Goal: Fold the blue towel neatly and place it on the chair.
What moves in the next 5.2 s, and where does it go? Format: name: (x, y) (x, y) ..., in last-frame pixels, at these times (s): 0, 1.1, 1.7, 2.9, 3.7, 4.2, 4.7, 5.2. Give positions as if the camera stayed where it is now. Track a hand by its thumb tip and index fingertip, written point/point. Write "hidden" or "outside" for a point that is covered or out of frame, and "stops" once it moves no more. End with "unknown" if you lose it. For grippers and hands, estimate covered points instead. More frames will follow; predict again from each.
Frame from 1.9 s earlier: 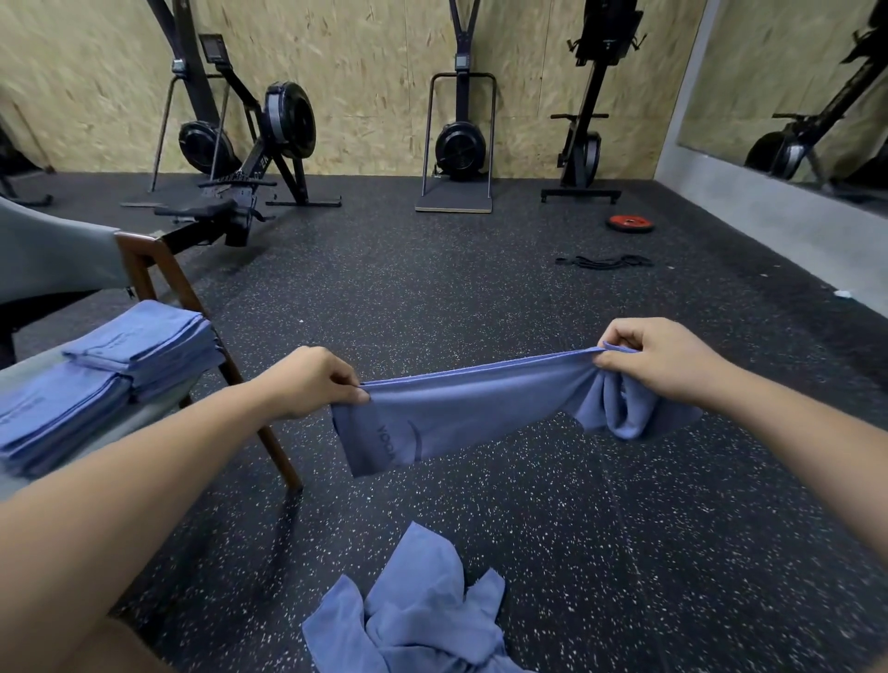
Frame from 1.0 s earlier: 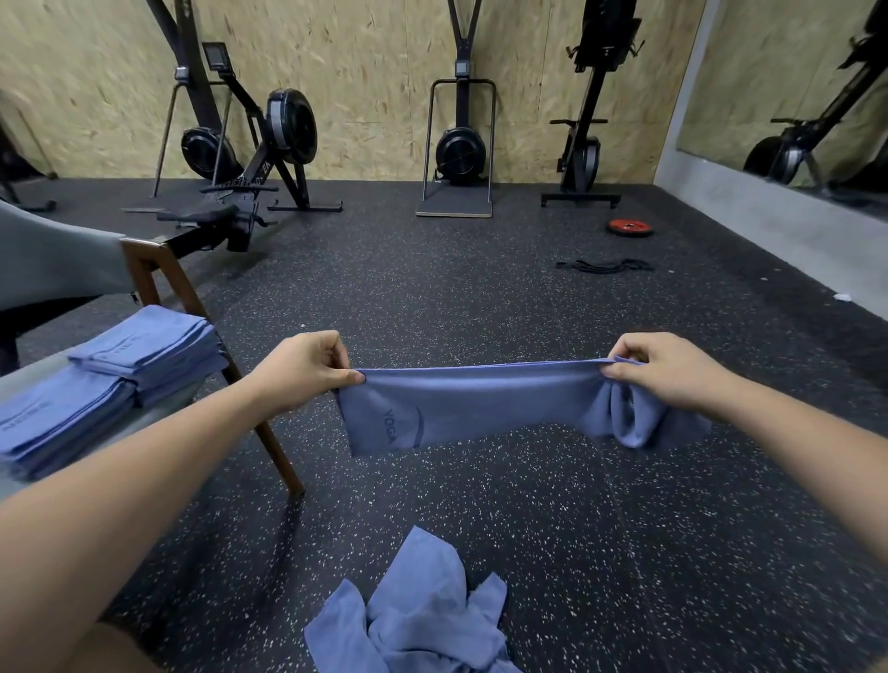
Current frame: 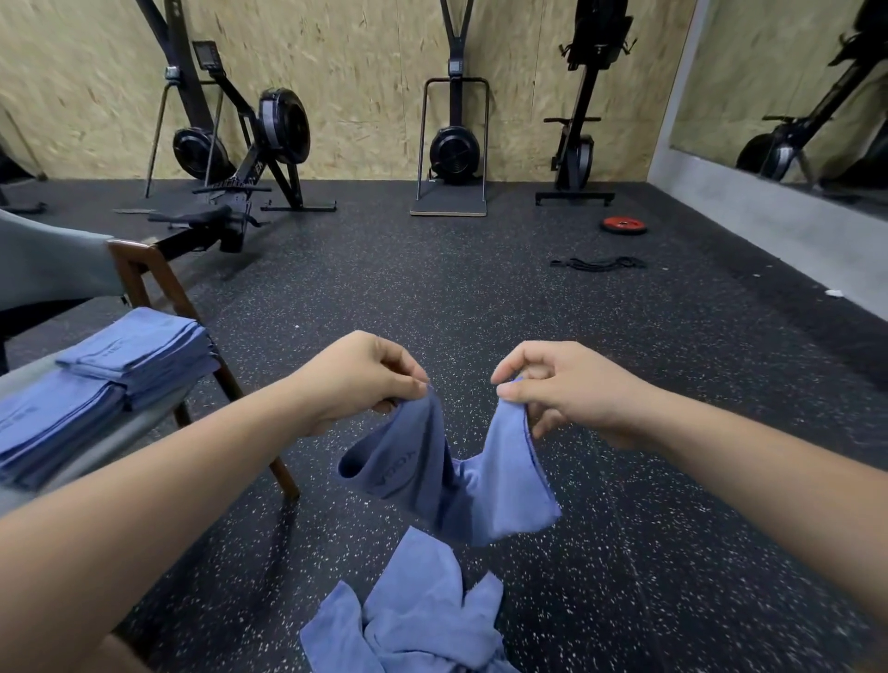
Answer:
blue towel with printed logo: (458, 488) (475, 467) (499, 433) (478, 407) (497, 466) (517, 426) (521, 408) (528, 367)
left hand: (422, 393)/(420, 391) (455, 393)/(477, 353) (450, 373)/(470, 378) (439, 345)/(420, 338) (490, 381)/(451, 364) (487, 411)/(469, 391) (480, 417)/(444, 423) (411, 408)/(394, 408)
right hand: (504, 393)/(500, 389) (480, 387)/(485, 368) (514, 345)/(516, 339) (538, 333)/(540, 327) (473, 380)/(485, 385) (513, 344)/(515, 350) (543, 317)/(542, 322) (590, 286)/(590, 293)

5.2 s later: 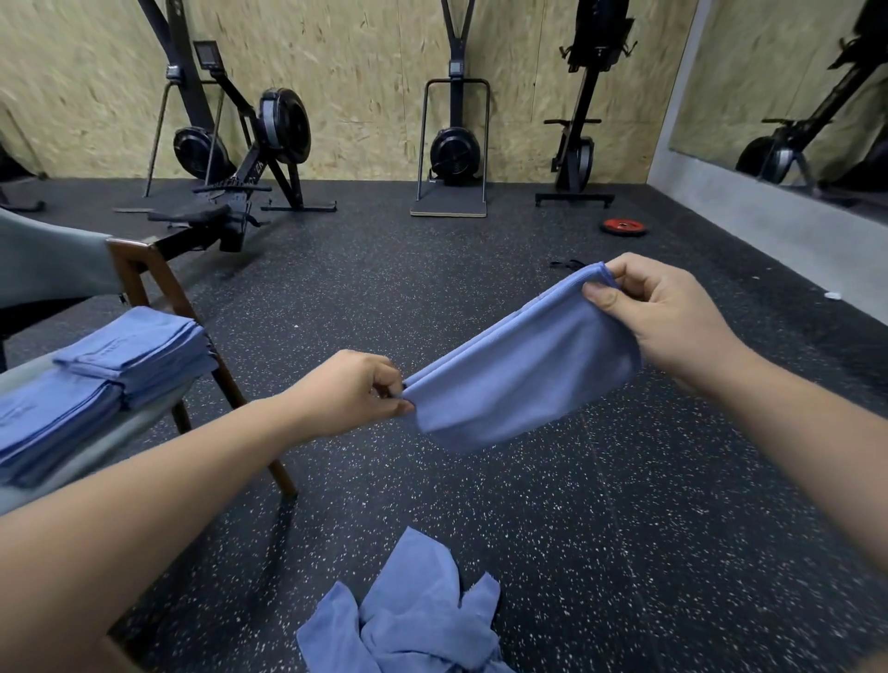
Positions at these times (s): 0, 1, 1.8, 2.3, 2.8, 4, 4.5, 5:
blue towel with printed logo: (524, 368) (509, 348) (484, 453) (516, 394) (518, 390) (473, 375) (482, 433) (461, 425)
left hand: (408, 409)/(391, 408) (397, 337)/(384, 347) (486, 368)/(457, 351) (445, 383)/(425, 377) (432, 418)/(419, 379) (365, 341)/(357, 344) (459, 361)/(442, 365) (492, 360)/(453, 359)
right hand: (587, 287)/(586, 295) (601, 282)/(603, 293) (476, 380)/(488, 386) (522, 330)/(533, 339) (534, 325)/(543, 334) (570, 328)/(585, 344) (492, 352)/(513, 366) (508, 363)/(473, 366)

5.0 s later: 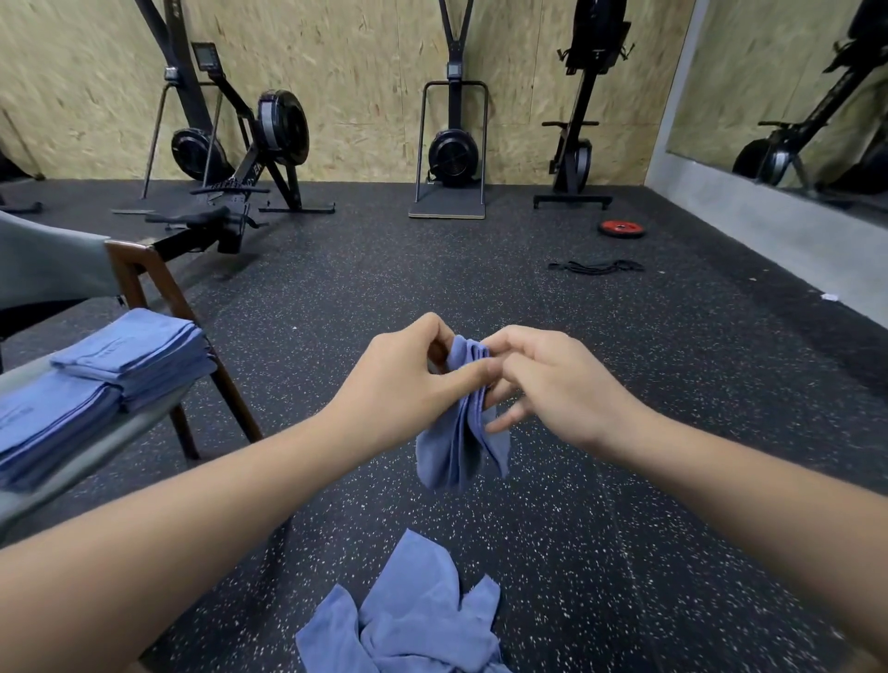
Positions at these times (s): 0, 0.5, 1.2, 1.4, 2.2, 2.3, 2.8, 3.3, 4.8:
blue towel with printed logo: (462, 427) (455, 411) (471, 452) (454, 442) (426, 392) (417, 380) (442, 390) (463, 443) (62, 416)
left hand: (493, 362)/(454, 362) (438, 353)/(447, 351) (477, 412)/(469, 378) (459, 382)/(466, 374) (399, 333)/(413, 331) (386, 319)/(400, 317) (409, 337)/(421, 332) (429, 394)/(420, 384) (17, 377)/(8, 394)
right hand: (509, 365)/(474, 368) (489, 393)/(494, 323) (491, 404)/(484, 375) (482, 405)/(490, 364) (501, 398)/(499, 405) (506, 399)/(506, 401) (477, 416)/(504, 397) (493, 415)/(512, 408) (107, 387)/(116, 396)

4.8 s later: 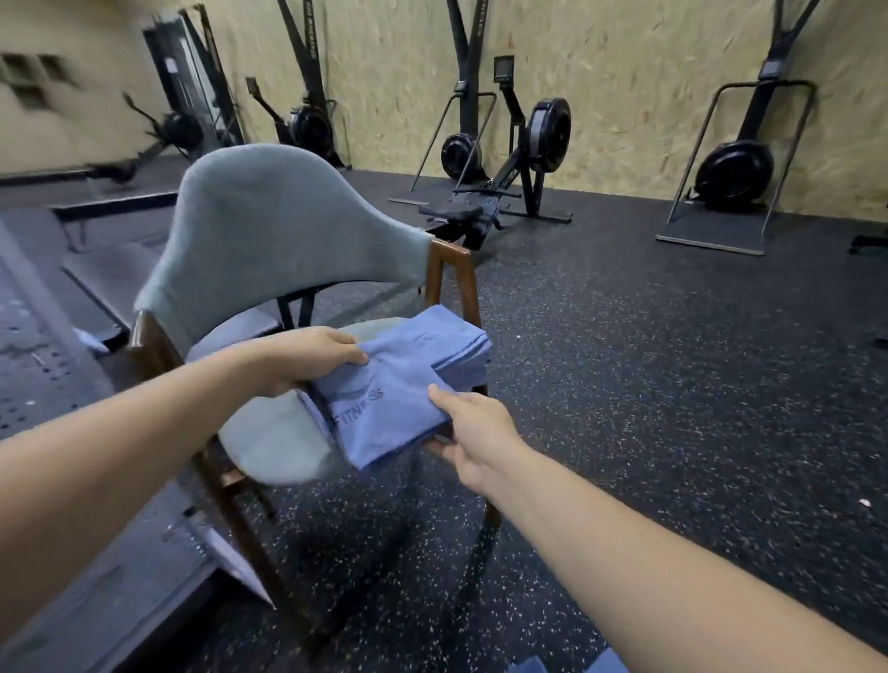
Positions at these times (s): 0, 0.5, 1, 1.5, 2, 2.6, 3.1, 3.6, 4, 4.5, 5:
blue towel with printed logo: (382, 400) (360, 376) (348, 391) (374, 391) stops
left hand: (367, 359)/(361, 373) (362, 347)/(357, 335) (417, 370)/(402, 348) (587, 566)/(580, 539) outside outside outside (782, 627)/(762, 590) outside outside outside
right hand: (426, 390)/(428, 398) (398, 380)/(413, 365) (478, 466)/(476, 453) (627, 642)/(624, 639) outside outside outside outside outside outside outside

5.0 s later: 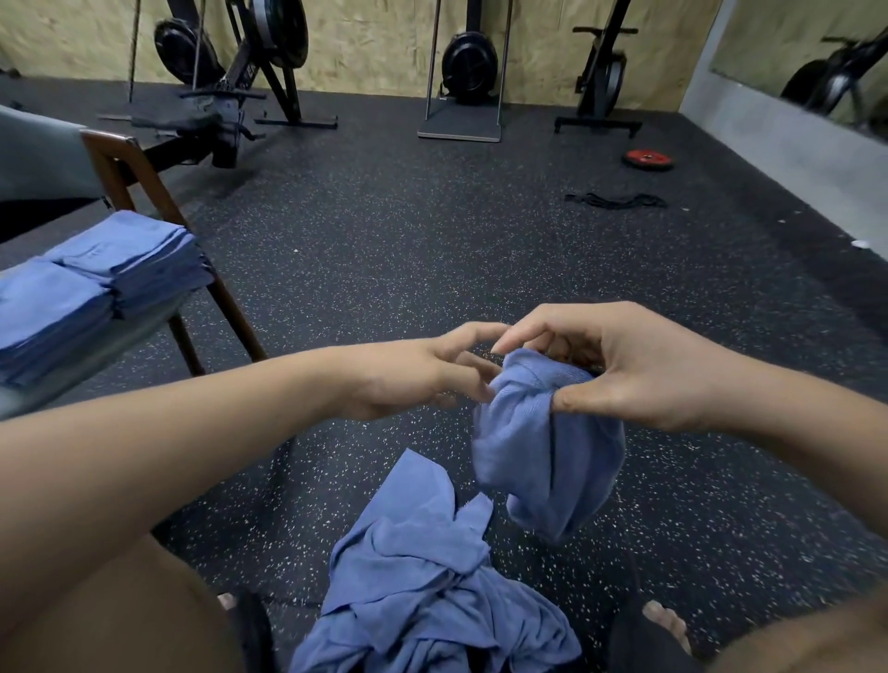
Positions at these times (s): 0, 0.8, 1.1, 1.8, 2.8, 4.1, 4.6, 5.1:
blue towel: (545, 441) (513, 427) (457, 462) (519, 408) (492, 388) (499, 421) (487, 417) (483, 390)
left hand: (485, 398)/(521, 349) (461, 344)/(454, 338) (499, 339)/(495, 339) (478, 386)/(460, 391) (426, 263)/(407, 287) (489, 308)/(492, 300) (488, 298)/(493, 293) (460, 281)/(476, 275)
right hand: (561, 399)/(501, 356) (545, 422)/(546, 386) (506, 365)/(506, 354) (584, 258)/(579, 269) (602, 257)/(597, 269) (511, 308)/(522, 314) (533, 321)/(491, 306) (514, 328)/(526, 288)

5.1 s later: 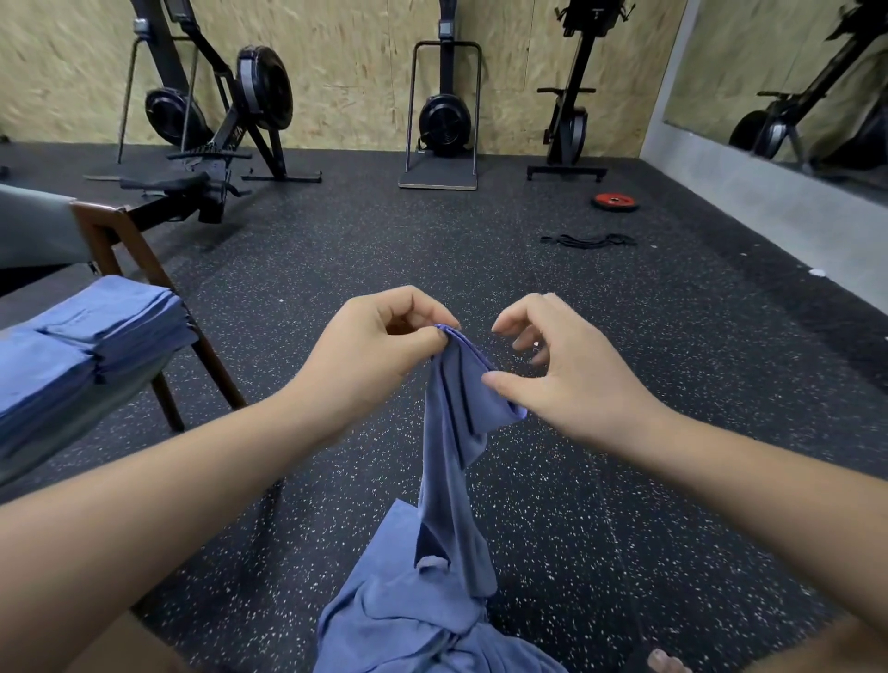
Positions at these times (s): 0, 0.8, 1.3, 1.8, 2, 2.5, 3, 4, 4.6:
blue towel: (458, 451) (458, 418) (471, 439) (491, 429) (505, 428) (525, 428) (517, 414) (515, 373) (494, 483)
left hand: (437, 338)/(451, 333) (402, 312)/(407, 300) (472, 339)/(455, 320) (469, 353)/(461, 348) (477, 355)/(463, 339) (494, 378)/(490, 381) (479, 409)/(464, 412) (420, 396)/(417, 403) (465, 409)/(472, 409)
right hand: (490, 380)/(499, 342) (544, 311)/(525, 317) (472, 362)/(475, 321) (485, 315)/(490, 323) (493, 305)/(496, 313) (494, 304)/(500, 312) (550, 270)/(554, 278) (606, 233)/(610, 239) (462, 436)/(467, 411)

